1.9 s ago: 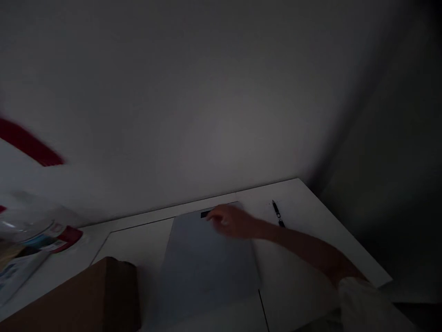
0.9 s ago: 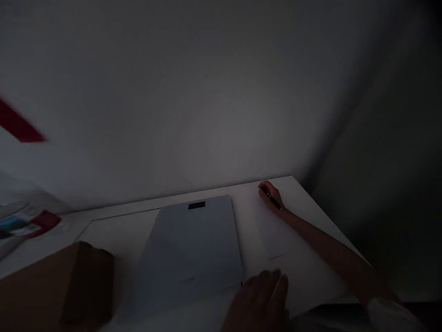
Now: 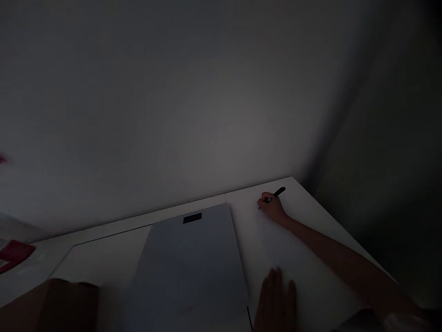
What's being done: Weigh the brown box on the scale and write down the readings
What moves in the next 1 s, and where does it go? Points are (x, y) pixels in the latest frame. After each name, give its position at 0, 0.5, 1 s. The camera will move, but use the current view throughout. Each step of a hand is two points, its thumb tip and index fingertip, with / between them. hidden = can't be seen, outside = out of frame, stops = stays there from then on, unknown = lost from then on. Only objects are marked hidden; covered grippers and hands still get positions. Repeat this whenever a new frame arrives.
black pen: (274, 196) (279, 194) (268, 212)
left hand: (285, 301)/(292, 282) (287, 303)/(292, 283) (307, 322)/(294, 282)
right hand: (261, 201)/(266, 204) (265, 197)/(270, 200) (261, 201)/(256, 200)

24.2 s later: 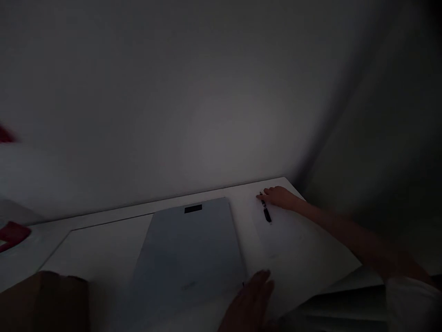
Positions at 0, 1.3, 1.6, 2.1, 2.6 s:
black pen: (266, 209) (267, 192) (267, 191) (268, 192) (264, 206)
right hand: (271, 198)/(262, 198) (253, 196)/(259, 199) (254, 196)/(259, 199) (255, 195)/(260, 198) (264, 195)/(256, 195)

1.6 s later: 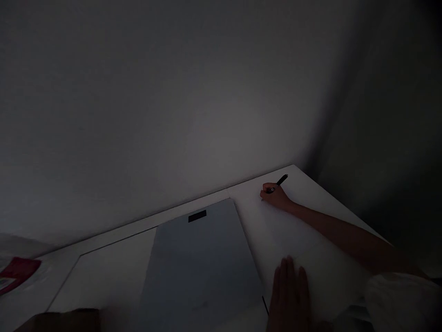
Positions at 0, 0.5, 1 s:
black pen: (276, 185) (277, 186) (275, 202)
right hand: (262, 193)/(268, 195) (263, 191)/(269, 194) (273, 190)/(265, 191)

